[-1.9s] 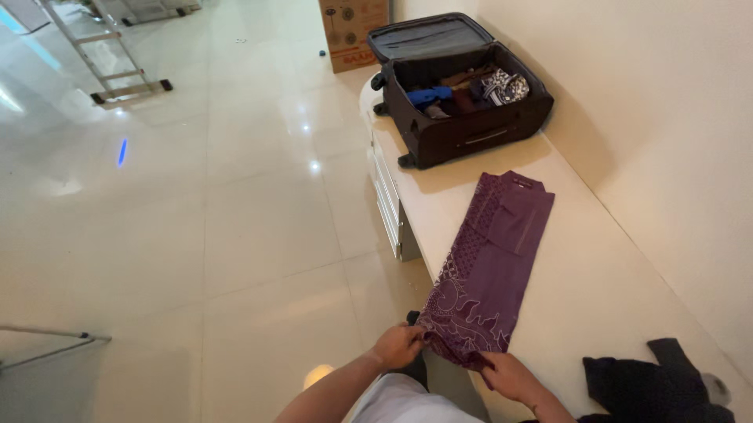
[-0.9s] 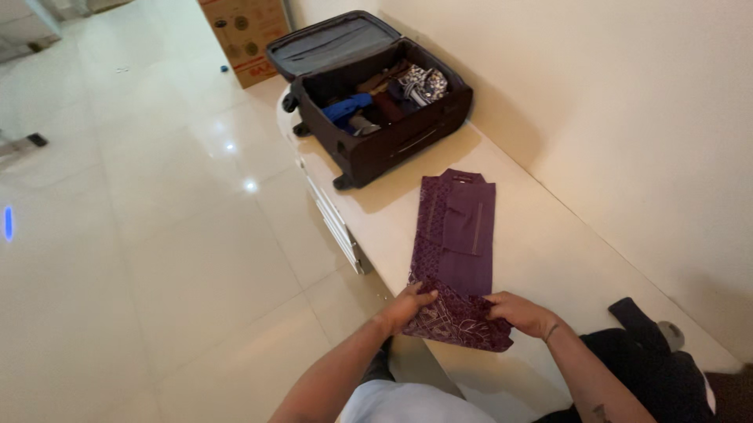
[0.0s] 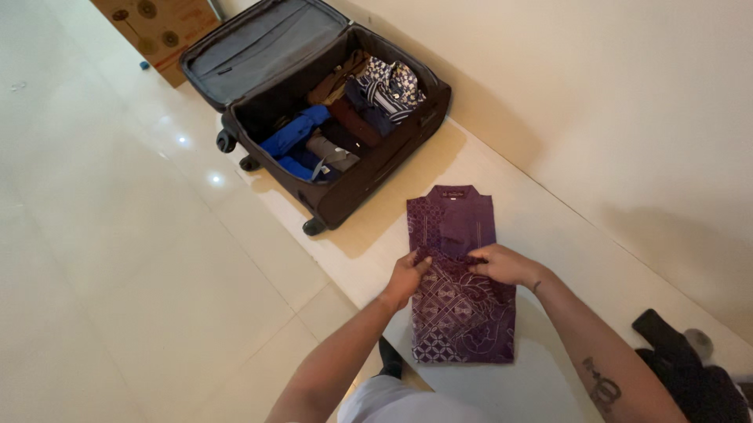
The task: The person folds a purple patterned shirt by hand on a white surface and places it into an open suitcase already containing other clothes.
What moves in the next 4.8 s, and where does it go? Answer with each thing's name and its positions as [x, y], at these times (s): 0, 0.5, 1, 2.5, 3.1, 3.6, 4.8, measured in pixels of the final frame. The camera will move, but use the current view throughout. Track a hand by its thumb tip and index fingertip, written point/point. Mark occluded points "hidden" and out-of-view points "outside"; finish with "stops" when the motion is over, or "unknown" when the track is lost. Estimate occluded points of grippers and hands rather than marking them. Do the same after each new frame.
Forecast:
purple patterned shirt: [459, 276] [454, 270] [456, 265] [443, 256] [446, 266] [445, 267] [451, 300]
left hand: [430, 258]/[436, 254] [421, 228]/[415, 228] [420, 218]/[413, 216] [436, 247]/[425, 223] [438, 269]/[431, 244] [430, 306]/[425, 276] [386, 370]/[417, 352]
right hand: [470, 270]/[465, 268] [465, 238]/[467, 226] [464, 221]/[464, 215] [442, 248]/[459, 228] [448, 275]/[464, 254] [442, 305]/[457, 281] [454, 395]/[461, 359]

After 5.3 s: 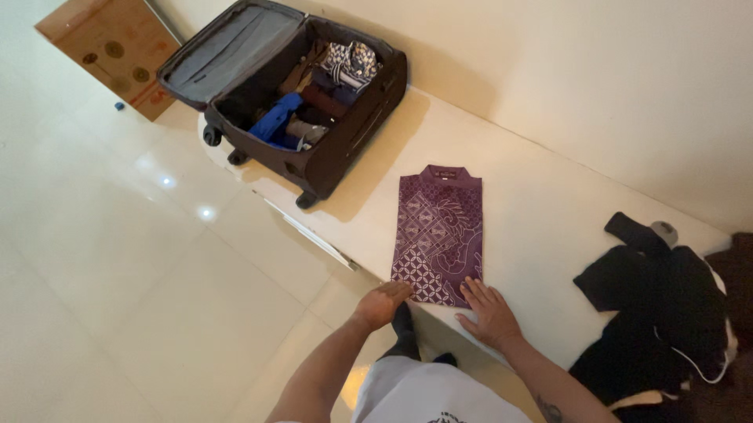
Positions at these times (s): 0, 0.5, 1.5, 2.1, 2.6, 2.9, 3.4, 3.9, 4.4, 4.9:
purple patterned shirt: [439, 237] [445, 262] [440, 231] [431, 231] [441, 230] stops
left hand: [394, 301]/[411, 288] [402, 322]/[410, 317] [389, 267]/[385, 267] [394, 283]/[396, 279] [405, 278]/[408, 276] [404, 279]/[412, 273] [408, 281]/[410, 276] [408, 280]/[408, 279] [405, 280]/[413, 273] [413, 282]/[417, 275]
right hand: [459, 315]/[464, 285] [468, 339]/[470, 318] [452, 293]/[459, 294] [437, 302]/[448, 294] [450, 295]/[460, 297] [452, 293]/[461, 292] [450, 293]/[454, 286] [430, 299]/[428, 284] [432, 291]/[435, 284] [434, 283]/[438, 281]

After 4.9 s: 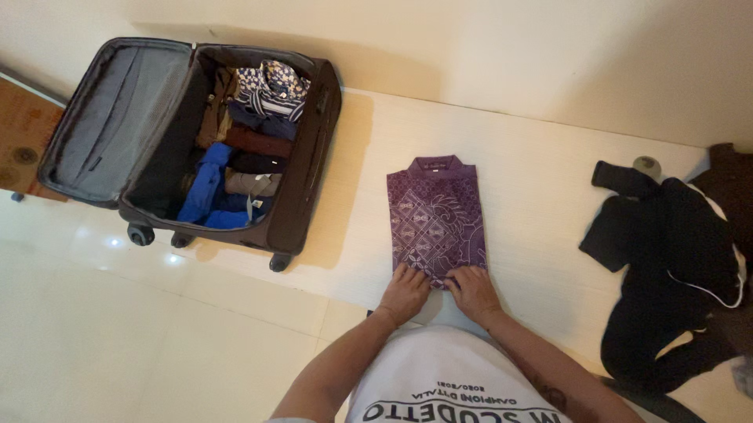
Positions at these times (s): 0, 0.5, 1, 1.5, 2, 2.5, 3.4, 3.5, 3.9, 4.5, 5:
purple patterned shirt: [437, 224] [439, 223] [440, 222] [439, 221] [438, 220] [441, 220] [446, 224] [446, 224] [446, 224] [448, 218] [452, 217]
left hand: [425, 290]/[426, 280] [427, 283]/[422, 282] [432, 291]/[431, 279] [428, 282]/[428, 278] [426, 275]/[427, 270] [427, 272]/[424, 268] [424, 262]/[412, 263] [424, 262]/[411, 263] [423, 273]/[433, 260] [436, 267]/[443, 257] [434, 265]/[444, 243]
right hand: [447, 284]/[450, 280] [447, 291]/[447, 276] [447, 282]/[447, 273] [445, 275]/[445, 269] [444, 284]/[445, 266] [443, 279]/[448, 264] [460, 263]/[471, 270] [463, 264]/[471, 267] [466, 264]/[472, 262] [453, 282]/[460, 263] [451, 267]/[458, 252]

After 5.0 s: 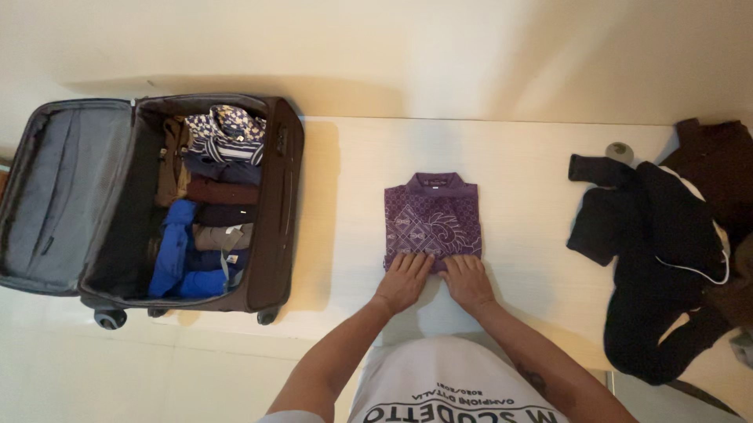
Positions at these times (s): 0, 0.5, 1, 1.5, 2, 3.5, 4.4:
purple patterned shirt: [433, 224] [431, 224] [430, 232] [427, 243] [433, 254] [433, 259] [429, 250]
left hand: [423, 277]/[430, 253] [420, 269]/[425, 251] [422, 279]/[425, 263] [426, 291]/[421, 271] [420, 293]/[422, 279] [417, 293]/[420, 282] [420, 282]/[422, 260]
right hand: [440, 275]/[446, 259] [438, 266]/[446, 259] [443, 280]/[442, 261] [443, 287]/[444, 269] [445, 294]/[448, 278] [449, 292]/[448, 271] [442, 278]/[438, 254]

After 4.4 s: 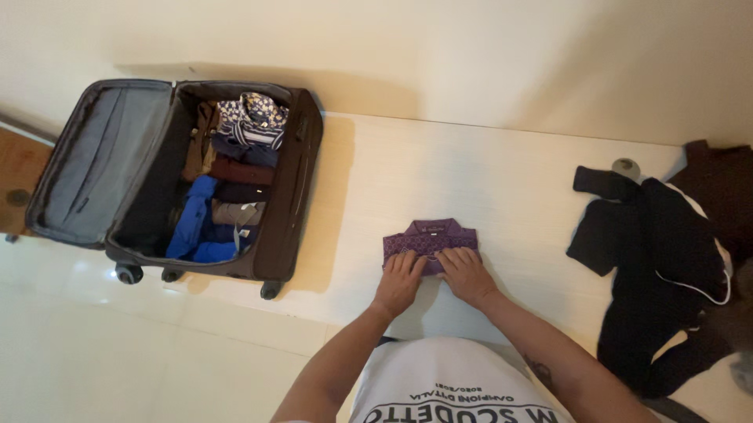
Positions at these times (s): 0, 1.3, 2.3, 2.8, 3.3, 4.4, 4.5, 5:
purple patterned shirt: [431, 248] [433, 244] [431, 238] [433, 243] [396, 287] [318, 359] [302, 367] [209, 336]
left hand: [419, 278]/[423, 256] [416, 262]/[421, 239] [415, 251]/[417, 222] [418, 252]/[417, 237] [375, 290]/[384, 271] [291, 374]/[310, 340] [272, 372]/[292, 347] [168, 335]/[180, 308]
right hand: [441, 277]/[439, 252] [444, 264]/[439, 239] [439, 253]/[441, 229] [438, 261]/[443, 232] [401, 304]/[410, 287] [336, 383]/[340, 357] [325, 389]/[327, 362] [233, 348]/[247, 326]

